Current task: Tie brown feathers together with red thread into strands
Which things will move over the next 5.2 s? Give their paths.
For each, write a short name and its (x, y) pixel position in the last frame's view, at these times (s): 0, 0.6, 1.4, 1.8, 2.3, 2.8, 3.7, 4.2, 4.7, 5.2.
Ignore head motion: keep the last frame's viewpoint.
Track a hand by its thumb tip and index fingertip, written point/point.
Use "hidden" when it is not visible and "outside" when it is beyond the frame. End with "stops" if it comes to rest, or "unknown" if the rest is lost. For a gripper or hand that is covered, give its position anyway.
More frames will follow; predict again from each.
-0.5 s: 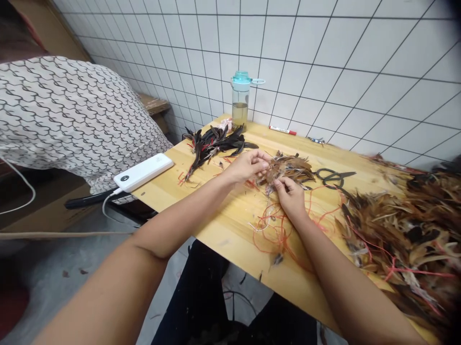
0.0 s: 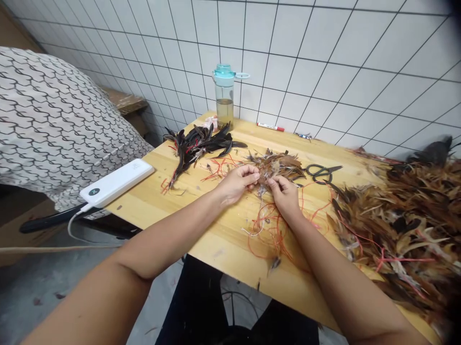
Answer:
left hand: (265, 176)/(257, 177) (267, 181)/(263, 178) (255, 189)/(258, 192) (275, 242)/(277, 252) (280, 238)/(279, 247) (257, 180)/(257, 183) (250, 169)/(254, 169) (254, 181)/(263, 177) (253, 182)/(256, 182) (261, 191)/(261, 189)
right hand: (269, 180)/(268, 187) (263, 182)/(264, 189) (275, 174)/(276, 181) (272, 176)/(274, 185) (270, 177)/(273, 186) (266, 182)/(267, 190) (275, 176)/(273, 180) (275, 176)/(274, 181) (270, 181)/(270, 187) (274, 178)/(273, 184)

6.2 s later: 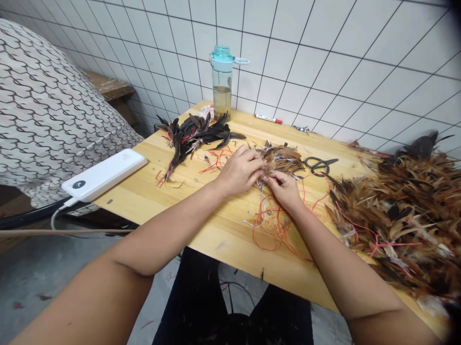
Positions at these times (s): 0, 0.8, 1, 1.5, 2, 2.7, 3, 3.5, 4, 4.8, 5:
left hand: (260, 169)/(264, 168) (260, 173)/(262, 175) (256, 170)/(263, 172) (257, 167)/(259, 170) (251, 152)/(248, 153) (254, 176)/(249, 177) (257, 164)/(253, 166) (265, 174)/(262, 174) (255, 184)/(261, 187) (260, 170)/(257, 173) (263, 173)/(259, 175)
right hand: (264, 177)/(265, 183) (270, 173)/(271, 180) (270, 172)/(271, 180) (270, 172)/(271, 179) (270, 172)/(270, 180) (269, 172)/(271, 181) (268, 172)/(271, 181) (263, 176)/(266, 184) (271, 170)/(272, 178) (264, 177)/(266, 184) (261, 179)/(263, 185)

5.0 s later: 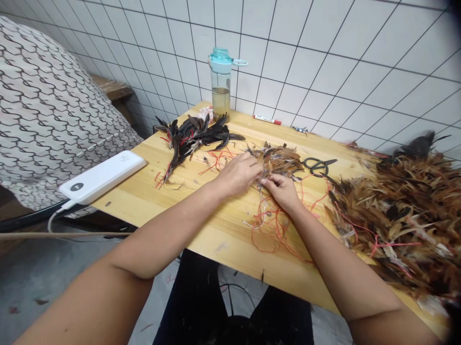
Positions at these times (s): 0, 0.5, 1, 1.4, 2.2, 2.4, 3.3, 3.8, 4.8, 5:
left hand: (262, 175)/(258, 176) (250, 166)/(252, 164) (254, 172)/(259, 173) (244, 179)/(248, 184) (220, 168)/(215, 167) (222, 179)/(214, 175) (263, 179)/(257, 178) (260, 182)/(260, 180) (265, 181)/(262, 177) (266, 182)/(262, 180)
right hand: (260, 180)/(262, 186) (270, 171)/(271, 179) (266, 174)/(269, 182) (267, 172)/(271, 181) (269, 172)/(270, 180) (269, 173)/(271, 181) (265, 175)/(267, 182) (263, 178)/(263, 183) (258, 182)/(260, 187) (258, 182)/(259, 188)

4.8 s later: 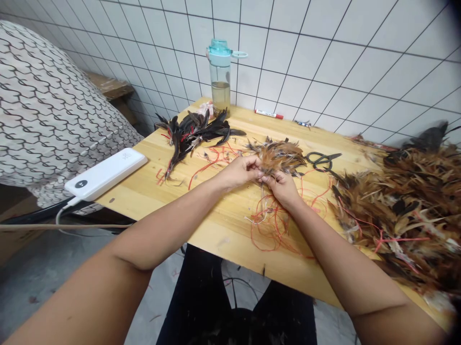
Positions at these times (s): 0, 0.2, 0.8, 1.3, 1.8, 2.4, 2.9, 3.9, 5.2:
left hand: (266, 176)/(263, 172) (268, 177)/(263, 175) (270, 186)/(267, 183) (268, 172)/(261, 175) (269, 178)/(266, 179) (223, 161)/(226, 161) (230, 159)/(230, 159) (254, 156)/(252, 156) (263, 167)/(260, 164)
right hand: (259, 177)/(261, 182) (259, 177)/(261, 183) (258, 185)/(261, 192) (261, 179)/(256, 180) (258, 180)/(261, 188) (272, 164)/(271, 174) (270, 166)/(269, 176) (264, 171)/(264, 179) (263, 171)/(267, 180)

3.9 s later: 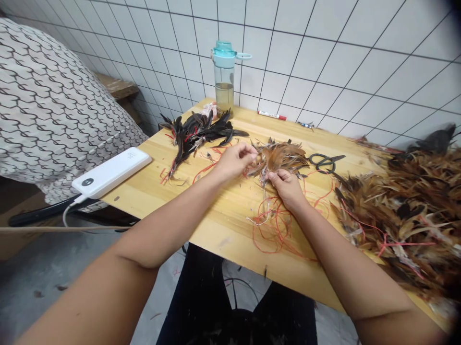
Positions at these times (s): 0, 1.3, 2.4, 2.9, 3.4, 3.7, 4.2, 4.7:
left hand: (256, 157)/(255, 156) (265, 168)/(262, 165) (232, 165)/(237, 163) (218, 152)/(221, 150) unknown

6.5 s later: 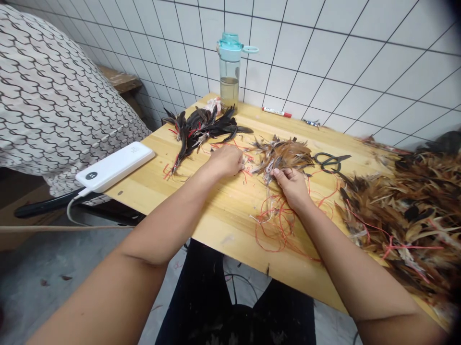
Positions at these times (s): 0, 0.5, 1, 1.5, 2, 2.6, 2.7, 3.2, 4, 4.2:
left hand: (241, 165)/(238, 167) (250, 157)/(253, 153) (268, 166)/(263, 163) (274, 171)/(269, 169) (258, 160)/(260, 159) (263, 161)/(263, 166) (260, 160)/(265, 161) (261, 163)/(262, 168) (267, 164)/(266, 167) (268, 164)/(268, 166)

